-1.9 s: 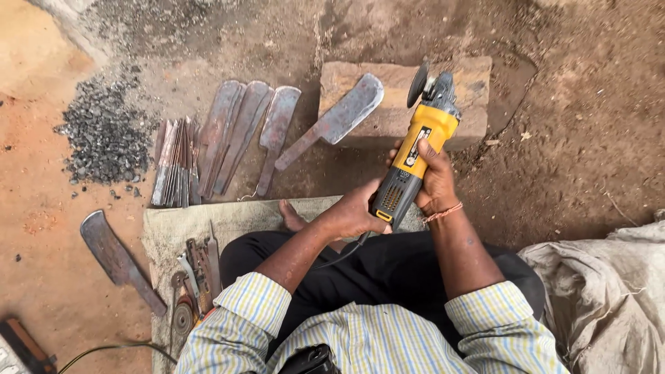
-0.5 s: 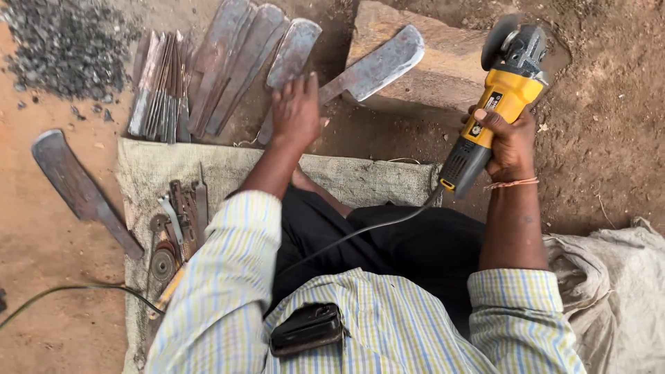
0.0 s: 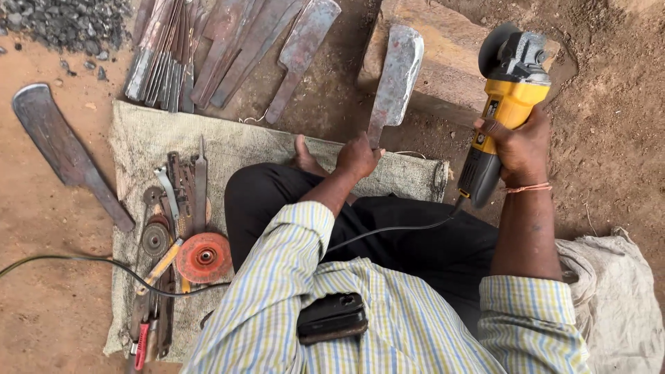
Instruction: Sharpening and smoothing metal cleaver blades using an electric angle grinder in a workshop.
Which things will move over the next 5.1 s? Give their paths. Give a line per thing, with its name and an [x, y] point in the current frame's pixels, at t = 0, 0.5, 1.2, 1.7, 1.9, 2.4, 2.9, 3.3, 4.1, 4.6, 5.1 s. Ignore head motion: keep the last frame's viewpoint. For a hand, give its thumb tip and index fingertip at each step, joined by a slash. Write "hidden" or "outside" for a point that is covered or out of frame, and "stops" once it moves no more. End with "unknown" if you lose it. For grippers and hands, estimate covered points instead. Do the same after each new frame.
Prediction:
yellow and black angle grinder: [506, 114] [481, 129] [448, 125] [457, 124] [454, 117] [458, 130] [460, 118] [458, 112] [455, 102] [453, 103] [464, 110]
steel cleaver blade: [392, 93] [389, 95] [368, 112] stops
left hand: [383, 151]/[362, 138] [413, 152]/[397, 138] [448, 128]/[458, 122] [454, 128]/[464, 116] [456, 126]/[463, 116] [458, 134]/[468, 122] [454, 127]/[466, 120] [448, 120]/[465, 114] [445, 116]/[467, 108] [446, 116]/[469, 106] [454, 117]/[474, 112]
right hand: [476, 124]/[501, 97] [454, 140]/[478, 115] [432, 140]/[461, 120] [439, 130]/[460, 104] [443, 130]/[462, 105] [442, 134]/[458, 110] [448, 130]/[471, 106] [444, 132]/[472, 103] stops

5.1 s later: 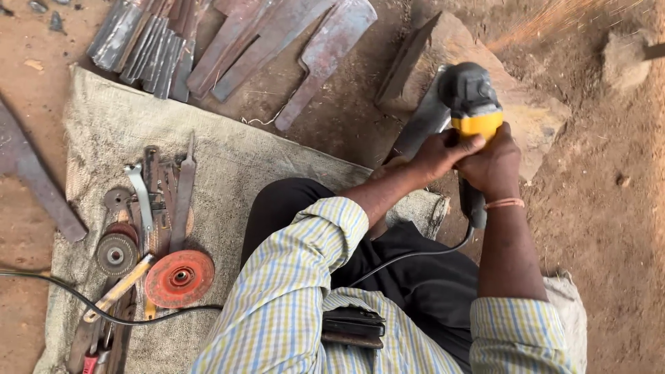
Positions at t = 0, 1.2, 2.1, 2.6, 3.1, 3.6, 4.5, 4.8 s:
yellow and black angle grinder: [476, 133] [468, 132] [473, 139] [474, 133] [472, 130] [459, 119] [468, 140] [470, 147]
left hand: [476, 138]/[477, 137] [469, 137]/[471, 135] [480, 146]/[472, 145] [480, 140]/[472, 140] [473, 137]/[470, 139] [460, 130]/[466, 127] [478, 151]/[467, 149] [478, 156]/[468, 153]
right hand: [452, 147]/[485, 125] [449, 143]/[483, 126] [457, 144]/[474, 131] [454, 140]/[475, 125] [449, 143]/[478, 124] [448, 135]/[479, 120] [455, 150]/[471, 134] [456, 151]/[468, 138]

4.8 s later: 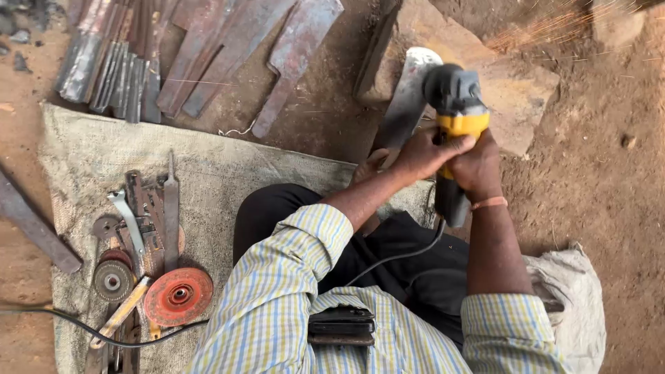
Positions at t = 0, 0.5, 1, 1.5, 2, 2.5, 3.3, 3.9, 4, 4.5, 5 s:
yellow and black angle grinder: [460, 133] [459, 125] [462, 131] [531, 180] [528, 160] [516, 159] [477, 128] [452, 128] [456, 122] [435, 126] [449, 126]
steel cleaver blade: [404, 104] [404, 104] [404, 104] [388, 74] [392, 66] [376, 72] [379, 86] stops
left hand: [467, 143]/[460, 139] [463, 135]/[460, 134] [471, 142]/[461, 143] [401, 150]/[376, 125] [387, 132]/[364, 116] [337, 98]/[321, 79] [317, 89]/[315, 84] [319, 88]/[319, 86] [320, 88]/[319, 85] [319, 92]/[319, 88] [322, 93]/[320, 90]
right hand: [446, 139]/[458, 124] [443, 142]/[467, 120] [450, 143]/[464, 130] [527, 173]/[524, 159] [528, 154]/[527, 142] [506, 154]/[514, 140] [460, 143]/[480, 119] [445, 148]/[466, 122] [445, 144]/[468, 120] [426, 154]/[447, 122] [431, 150]/[453, 122]

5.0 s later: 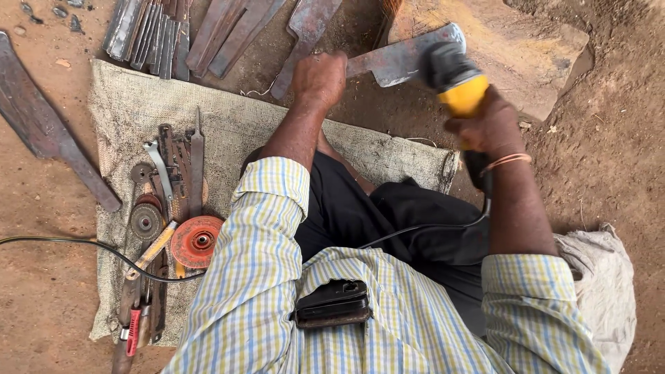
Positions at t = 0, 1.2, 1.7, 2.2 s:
yellow and black angle grinder: [465, 103] [461, 93] [532, 102] [511, 100]
steel cleaver blade: [395, 59] [394, 63] [427, 69] [425, 71]
left hand: [335, 71]/[333, 68] [334, 76]/[334, 71] [397, 119]/[386, 131] [403, 143]/[395, 149]
right hand: [445, 128]/[471, 99] [449, 123]/[472, 92] [508, 109]/[526, 91] [491, 108]/[515, 91]

